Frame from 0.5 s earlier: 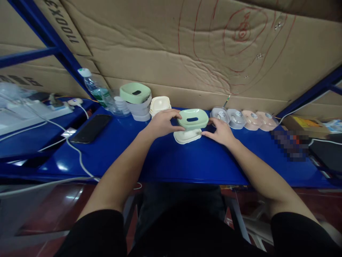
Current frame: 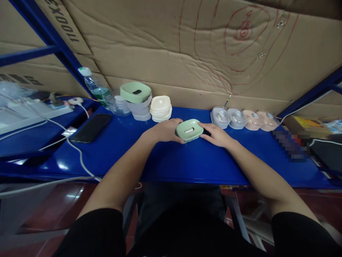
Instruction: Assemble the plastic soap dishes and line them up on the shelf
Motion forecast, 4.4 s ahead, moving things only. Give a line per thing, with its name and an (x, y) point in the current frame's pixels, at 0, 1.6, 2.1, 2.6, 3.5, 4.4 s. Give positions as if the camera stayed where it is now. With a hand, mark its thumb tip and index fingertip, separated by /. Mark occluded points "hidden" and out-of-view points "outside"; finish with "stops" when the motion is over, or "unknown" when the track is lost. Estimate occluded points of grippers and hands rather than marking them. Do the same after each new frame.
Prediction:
clear soap dish lid: (120, 104) (116, 105) (149, 107) (191, 110) (190, 128) (191, 127)
left hand: (183, 143)/(185, 126) (127, 104)/(119, 101) unknown
right hand: (200, 136)/(196, 124) (200, 139)/(197, 126) (200, 139)/(197, 126) (203, 133)/(217, 105) (198, 134)/(199, 118) (199, 131)/(201, 117)

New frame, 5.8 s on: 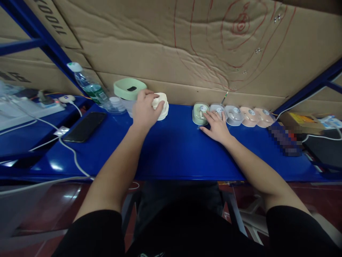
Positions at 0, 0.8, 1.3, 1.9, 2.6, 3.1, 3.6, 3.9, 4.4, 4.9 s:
cream soap dish base: (159, 102) (159, 102) (168, 100) (184, 138) (186, 139) (187, 143) (187, 143) (187, 143) hidden hidden
green soap dish tray: (129, 89) (129, 89) (129, 89) (129, 89) (131, 89) (169, 90) (187, 135) stops
left hand: (163, 103)/(159, 98) (164, 111)/(163, 106) (165, 108)/(163, 105) (179, 128)/(175, 130) (141, 94)/(127, 89) (164, 107)/(157, 97) (176, 144)/(182, 128) (177, 144)/(186, 126) (178, 145)/(186, 124) (98, 88)/(95, 83)
right hand: (200, 127)/(202, 114) (200, 127)/(202, 114) (200, 127)/(202, 112) (194, 141)/(190, 132) (195, 139)/(191, 131) (199, 133)/(204, 108) (197, 149)/(192, 121) (196, 149)/(190, 124) stops

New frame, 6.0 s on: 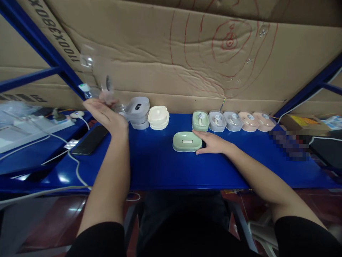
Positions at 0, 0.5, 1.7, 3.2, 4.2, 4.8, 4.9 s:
clear soap dish lid: (98, 74) (191, 122) (188, 138) (188, 140) (186, 138) (181, 138) (181, 139)
left hand: (137, 92)/(138, 101) (175, 119)/(175, 129) (183, 131)/(177, 137) (183, 132)/(178, 137) (180, 131)/(180, 132) (176, 134)/(175, 133) (176, 134)/(178, 130)
right hand: (196, 156)/(190, 130) (197, 145)/(198, 120) (196, 148)/(195, 131) (198, 150)/(194, 131) (196, 146)/(195, 128) (197, 140)/(195, 131) (198, 140)/(195, 131)

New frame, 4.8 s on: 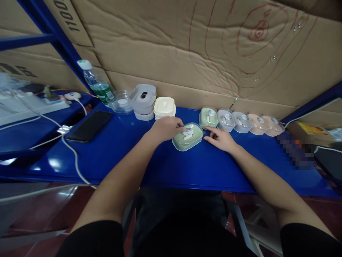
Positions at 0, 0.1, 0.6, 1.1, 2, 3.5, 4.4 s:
green soap dish tray: (188, 137) (188, 138) (186, 135) (191, 129) (191, 115) stops
clear soap dish lid: (188, 134) (188, 135) (187, 132) (192, 127) (191, 113) stops
cream soap dish base: (165, 106) (165, 106) (165, 106) (165, 106) (165, 106) (195, 138) (193, 141)
left hand: (184, 129)/(182, 128) (184, 129)/(185, 125) (184, 127)/(176, 128) (190, 141)/(188, 124) (176, 117)/(174, 108) (188, 135)/(183, 136) (150, 106)/(147, 99)
right hand: (205, 138)/(203, 129) (205, 138)/(203, 128) (197, 152)/(191, 134) (201, 145)/(201, 123) (203, 143)/(201, 127) (203, 143)/(214, 146) (203, 143)/(213, 145)

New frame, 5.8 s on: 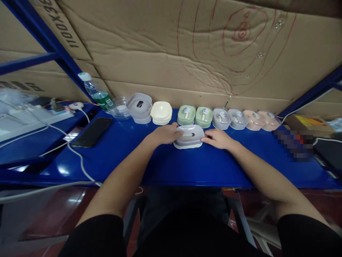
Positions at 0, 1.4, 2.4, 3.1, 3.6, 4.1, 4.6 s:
clear soap dish lid: (120, 107) (120, 107) (120, 107) (119, 106) (118, 106) (153, 86) (192, 123)
left hand: (183, 131)/(179, 132) (182, 127)/(178, 130) (163, 107)/(161, 111) (127, 114)/(124, 114) (124, 109)/(119, 105) (139, 88)/(137, 88) (183, 116)/(184, 115)
right hand: (200, 140)/(207, 142) (199, 146)/(203, 138) (199, 142)/(198, 129) (200, 142)/(198, 132) (200, 142)/(199, 133) (200, 139)/(200, 126) (203, 132)/(205, 114)

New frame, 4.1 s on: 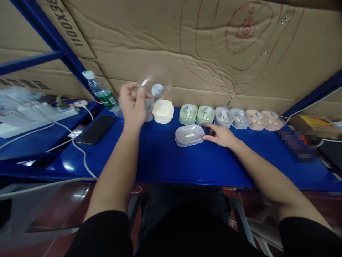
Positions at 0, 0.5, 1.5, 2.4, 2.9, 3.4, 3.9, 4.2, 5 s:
gray soap dish tray: (190, 135) (190, 135) (191, 136) (196, 138) (213, 133) (234, 138) (253, 140) (262, 141) (266, 141)
clear soap dish lid: (155, 84) (194, 122) (191, 133) (197, 135) (213, 130) (234, 135) (253, 137) (262, 138) (267, 138)
gray soap dish tray: (148, 108) (148, 108) (148, 108) (148, 108) (148, 108) (145, 100) (144, 100) (142, 100) (138, 89)
left hand: (142, 86)/(140, 86) (185, 115)/(186, 114) (184, 127)/(179, 130) (190, 129)/(188, 134) (185, 128)/(182, 124) (150, 102)/(147, 100) (149, 106)/(144, 104) (150, 111)/(146, 110) (144, 102)/(141, 100)
right hand: (202, 138)/(202, 125) (205, 131)/(207, 113) (201, 140)/(201, 126) (199, 152)/(193, 134) (202, 145)/(202, 140) (196, 138)/(196, 129) (226, 115)/(224, 118) (242, 111)/(241, 114) (234, 113)/(234, 114)

